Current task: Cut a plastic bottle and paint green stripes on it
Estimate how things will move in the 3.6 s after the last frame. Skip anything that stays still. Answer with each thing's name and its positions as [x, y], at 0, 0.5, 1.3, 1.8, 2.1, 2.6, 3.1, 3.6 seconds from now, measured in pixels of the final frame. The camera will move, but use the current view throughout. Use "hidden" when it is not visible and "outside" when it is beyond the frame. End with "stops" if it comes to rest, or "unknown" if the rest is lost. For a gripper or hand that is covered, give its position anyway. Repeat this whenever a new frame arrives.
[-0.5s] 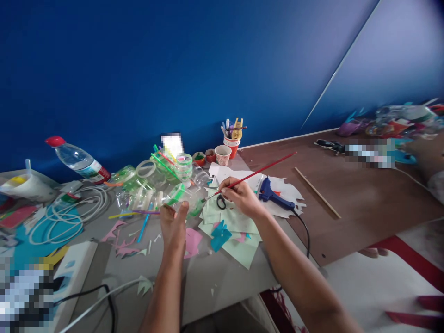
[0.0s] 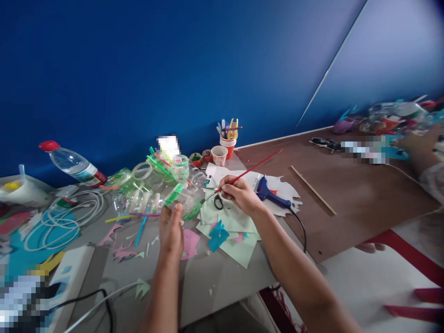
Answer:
long red paintbrush: [243, 174] [241, 175] [243, 174] [238, 177] [238, 177] [236, 177] stops

